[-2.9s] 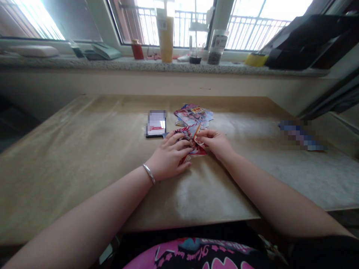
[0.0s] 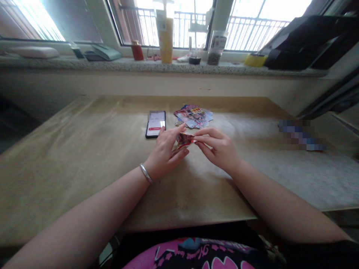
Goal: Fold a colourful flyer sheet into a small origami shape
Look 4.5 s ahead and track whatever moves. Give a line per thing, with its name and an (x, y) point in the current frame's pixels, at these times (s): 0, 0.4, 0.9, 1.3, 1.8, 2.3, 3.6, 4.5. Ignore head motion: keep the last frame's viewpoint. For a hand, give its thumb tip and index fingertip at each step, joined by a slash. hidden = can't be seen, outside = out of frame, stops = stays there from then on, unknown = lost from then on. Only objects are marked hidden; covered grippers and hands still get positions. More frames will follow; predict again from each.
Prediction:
left hand: (187, 149)/(187, 127) (183, 142)/(189, 140) (189, 150)/(192, 143) (186, 143)/(188, 142) (187, 144)/(187, 143) (184, 144)/(185, 142) (185, 145)/(184, 146) (185, 144)/(182, 148)

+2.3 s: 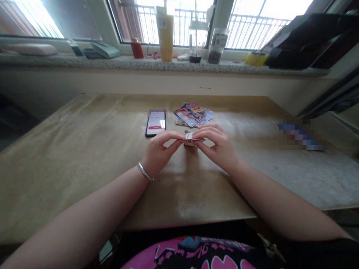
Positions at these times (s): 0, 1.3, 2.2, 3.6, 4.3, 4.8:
colourful folded flyer sheet: (190, 139) (190, 137) (189, 140) (192, 146) (190, 143) (190, 143)
left hand: (184, 142)/(184, 140) (185, 144)/(184, 145) (185, 143)/(182, 146) (189, 148)/(185, 151) (187, 147)/(183, 152) (185, 146)/(181, 150)
right hand: (195, 141)/(193, 141) (196, 142)/(194, 144) (195, 143)/(194, 143) (192, 149)/(190, 150) (195, 147)/(193, 149) (198, 145)/(195, 147)

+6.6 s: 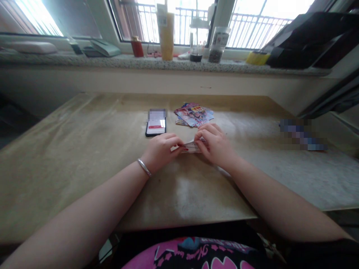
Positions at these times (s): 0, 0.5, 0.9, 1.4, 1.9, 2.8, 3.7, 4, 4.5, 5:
colourful folded flyer sheet: (191, 146) (190, 136) (188, 134) (189, 137) (190, 140) (188, 140) stops
left hand: (184, 148)/(181, 148) (175, 136)/(177, 137) (175, 133)/(179, 133) (182, 144)/(189, 147) (184, 150)/(197, 141) (181, 150)/(178, 147) (186, 156)/(192, 155) (185, 158)/(191, 156) (187, 158)/(195, 154) (189, 161)/(196, 157)
right hand: (198, 140)/(196, 142) (199, 137)/(199, 139) (197, 143)/(198, 145) (193, 148)/(190, 145) (199, 146)/(192, 135) (204, 149)/(197, 148) (200, 143)/(197, 141) (199, 139)/(197, 136) (198, 137)/(199, 137) (198, 136)/(200, 135)

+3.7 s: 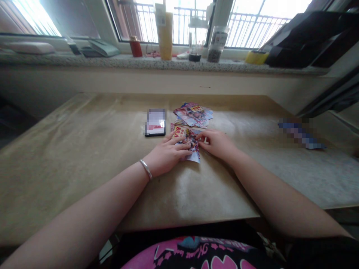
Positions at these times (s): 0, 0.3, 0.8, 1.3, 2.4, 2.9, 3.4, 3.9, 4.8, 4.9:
colourful folded flyer sheet: (188, 141) (188, 141) (187, 141) (186, 141) (186, 142) (186, 141) (187, 142) (187, 146) stops
left hand: (185, 156)/(191, 155) (184, 158)/(191, 156) (187, 158)/(194, 154) (189, 161)/(196, 157) (187, 166)/(194, 157) (185, 164)/(195, 155) (187, 164)/(193, 148) (190, 175)/(191, 131) (190, 163)/(191, 126) (189, 160)/(190, 125)
right hand: (199, 143)/(196, 141) (198, 139)/(196, 136) (198, 137)/(198, 137) (197, 136)/(199, 135) (195, 141)/(196, 128) (198, 140)/(197, 139) (196, 138)/(200, 128) (193, 141)/(201, 144) (193, 142)/(199, 143) (193, 141)/(198, 142)

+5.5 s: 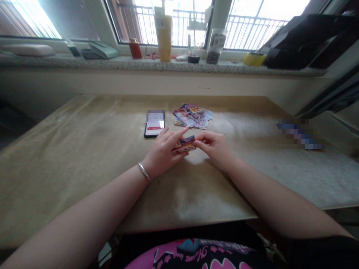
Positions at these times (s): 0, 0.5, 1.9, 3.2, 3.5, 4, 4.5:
colourful folded flyer sheet: (185, 144) (186, 143) (186, 137) (187, 139) stops
left hand: (186, 152)/(189, 129) (185, 145)/(185, 143) (184, 144)/(183, 144) (183, 143)/(180, 145) (188, 146)/(186, 146) (186, 148)/(184, 149) (186, 148)/(185, 149)

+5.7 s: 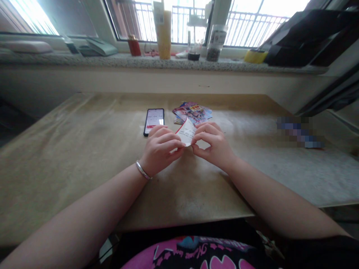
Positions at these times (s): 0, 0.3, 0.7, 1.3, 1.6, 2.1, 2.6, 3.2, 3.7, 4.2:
left hand: (184, 146)/(183, 149) (184, 145)/(182, 148) (183, 144)/(181, 147) (173, 134)/(176, 135) (175, 137)/(180, 139) (177, 146)/(182, 151) (179, 151)/(187, 136) (184, 155)/(183, 155) (183, 155)/(188, 154) (182, 159)/(186, 160)
right hand: (194, 143)/(193, 146) (196, 141)/(194, 144) (196, 140)/(195, 143) (198, 138)/(197, 141) (193, 140)/(193, 142) (195, 142)/(191, 130) (198, 143)/(197, 144) (198, 150)/(197, 153) (198, 149)/(194, 149) (193, 149)/(190, 149)

